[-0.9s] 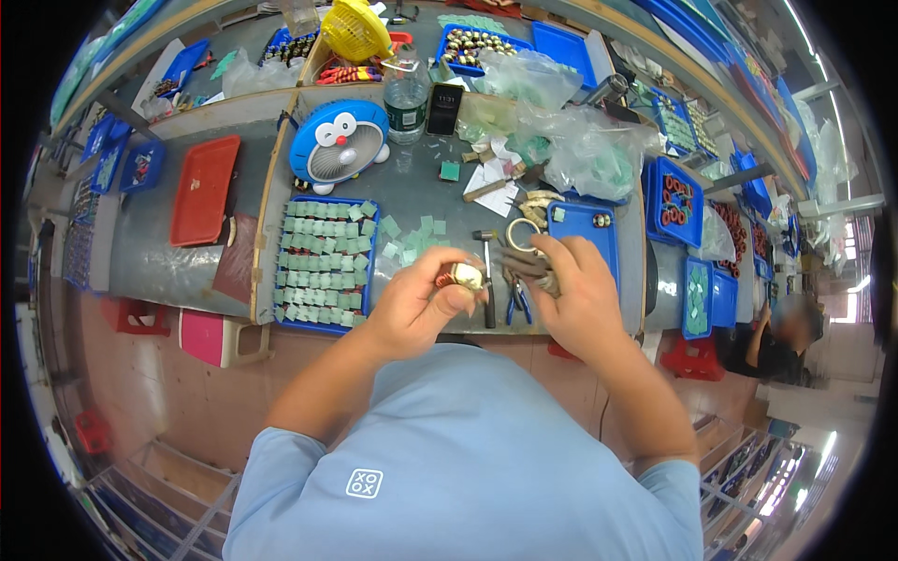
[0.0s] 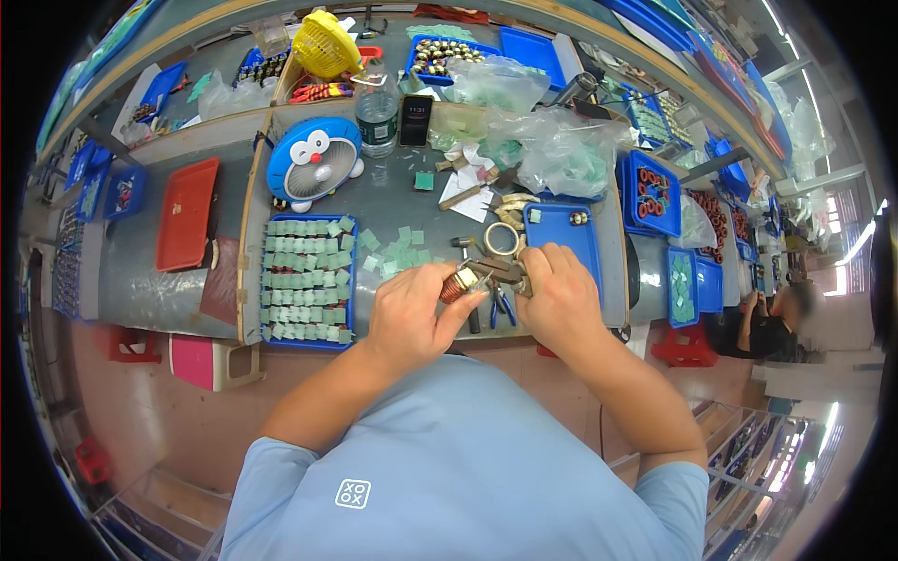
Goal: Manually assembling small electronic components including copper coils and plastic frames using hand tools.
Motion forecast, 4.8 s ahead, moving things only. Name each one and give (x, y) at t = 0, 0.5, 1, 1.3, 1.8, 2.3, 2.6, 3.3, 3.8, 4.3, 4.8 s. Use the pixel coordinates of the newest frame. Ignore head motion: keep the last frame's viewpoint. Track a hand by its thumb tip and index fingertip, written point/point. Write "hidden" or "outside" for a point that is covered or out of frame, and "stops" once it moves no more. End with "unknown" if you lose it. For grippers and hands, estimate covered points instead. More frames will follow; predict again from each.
copper coil with pale tape: (460, 283) (437, 273) (450, 295) (465, 316) (481, 316) (472, 290) (475, 294) (484, 295) (479, 294) (480, 307) (467, 295)
dark flat-nose pliers with wrapped handles: (508, 273) (523, 278) (517, 286) (514, 299) (521, 305) (527, 288) (527, 291) (533, 292) (533, 288) (529, 287) (537, 271)
left hand: (478, 299)/(456, 272) (450, 295)/(448, 263) (436, 303)/(461, 285) (439, 305)/(481, 313) (466, 317)/(493, 306) (482, 316)/(479, 276) (470, 307)/(483, 283) (485, 309)/(495, 286) (493, 320)/(483, 280) (484, 326)/(486, 293) (482, 328)/(471, 282)
right hand: (527, 286)/(529, 262) (519, 297)/(528, 259) (515, 300)/(519, 255) (520, 310)/(514, 267) (533, 315)/(527, 285) (525, 306)/(533, 265) (529, 306)/(530, 263) (536, 304)/(538, 258) (528, 307)/(535, 267) (537, 303)/(537, 254) (534, 292)/(538, 248)

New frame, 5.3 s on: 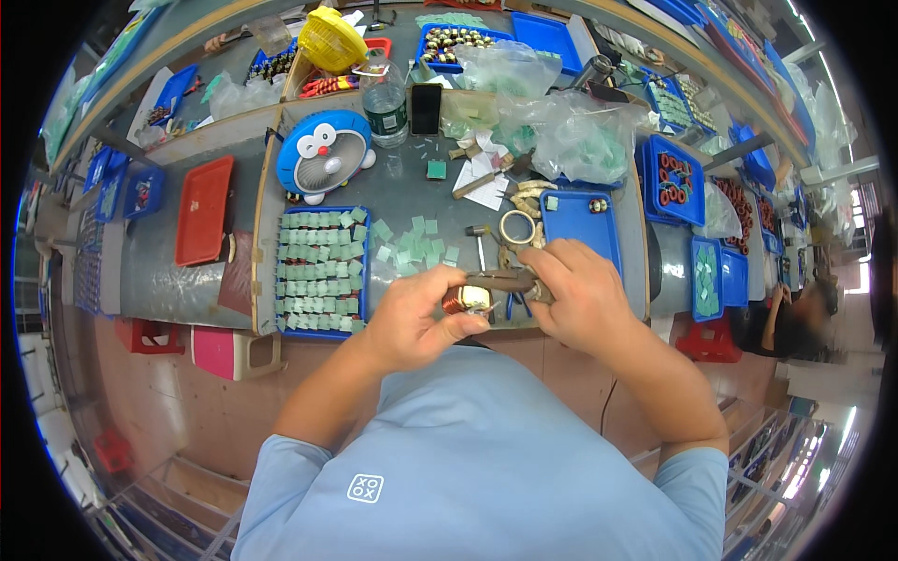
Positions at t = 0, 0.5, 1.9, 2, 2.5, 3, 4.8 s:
copper coil with pale tape: (469, 299) (458, 301) (355, 282) (344, 289) (318, 302) (376, 263) (540, 301)
dark flat-nose pliers with wrapped handles: (514, 280) (503, 279) (486, 266) (470, 268) (437, 239) (424, 233) (616, 288)
left hand: (483, 330)/(466, 289) (474, 325)/(461, 303) (340, 284)/(369, 277) (334, 287)/(352, 282) (314, 299)/(326, 299) (373, 266)/(376, 255) (543, 320)/(538, 287)
right hand: (536, 294)/(527, 253) (525, 296)/(520, 261) (477, 268)/(483, 263) (461, 273)/(465, 268) (443, 248)/(447, 245) (407, 234)/(413, 234) (585, 306)/(566, 277)

